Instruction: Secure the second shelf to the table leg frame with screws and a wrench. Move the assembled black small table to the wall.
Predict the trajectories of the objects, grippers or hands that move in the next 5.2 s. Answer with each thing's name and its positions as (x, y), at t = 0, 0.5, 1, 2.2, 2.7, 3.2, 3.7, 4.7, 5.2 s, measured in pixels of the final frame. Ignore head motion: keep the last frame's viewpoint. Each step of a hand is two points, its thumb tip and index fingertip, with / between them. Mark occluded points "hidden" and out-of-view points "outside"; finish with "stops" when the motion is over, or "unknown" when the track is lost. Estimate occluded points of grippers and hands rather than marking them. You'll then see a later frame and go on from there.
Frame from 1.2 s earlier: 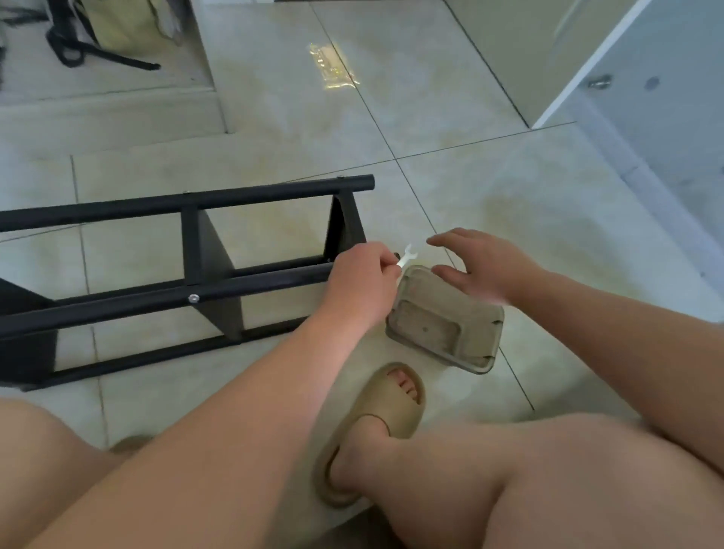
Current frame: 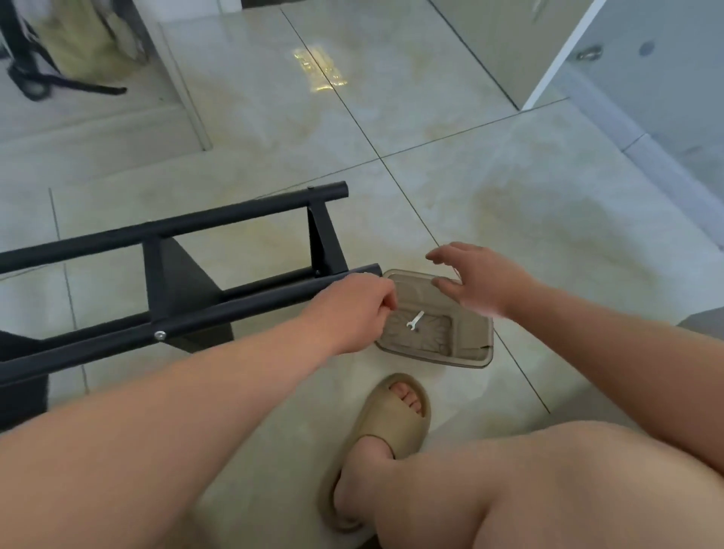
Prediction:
black three-shelf small table: (175, 297) (143, 306) (147, 282) (202, 167) (276, 133) (277, 135) (280, 133) (280, 133) (284, 153)
left hand: (383, 303)/(394, 311) (263, 328)/(246, 315) (282, 237)/(238, 244) outside (100, 51)/(100, 84) (169, 186)/(135, 174) (233, 293)/(200, 256) unknown
right hand: (435, 279)/(427, 257) (363, 286)/(372, 272) (363, 194)/(366, 184) (303, 117)/(313, 99) (356, 112)/(370, 103) (309, 189)/(341, 148) (272, 315)/(284, 260) unknown

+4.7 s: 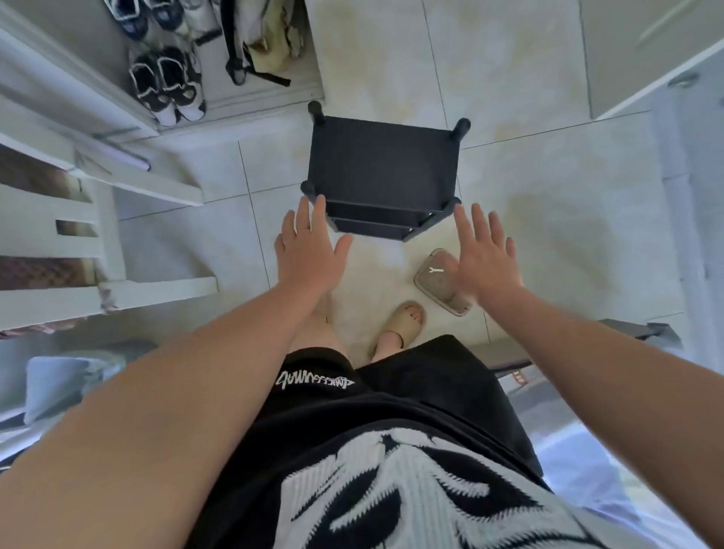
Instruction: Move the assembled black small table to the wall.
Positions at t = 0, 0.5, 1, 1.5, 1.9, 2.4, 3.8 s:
black three-shelf small table: (382, 175) (385, 194) (389, 173) (485, 109) (600, 113) (715, 143) outside
left hand: (345, 232)/(317, 197) (332, 168)/(306, 155) (332, 100)/(317, 109) outside outside outside outside
right hand: (443, 250)/(461, 206) (430, 189)/(457, 171) (442, 157)/(458, 161) (585, 87)/(594, 100) outside outside outside

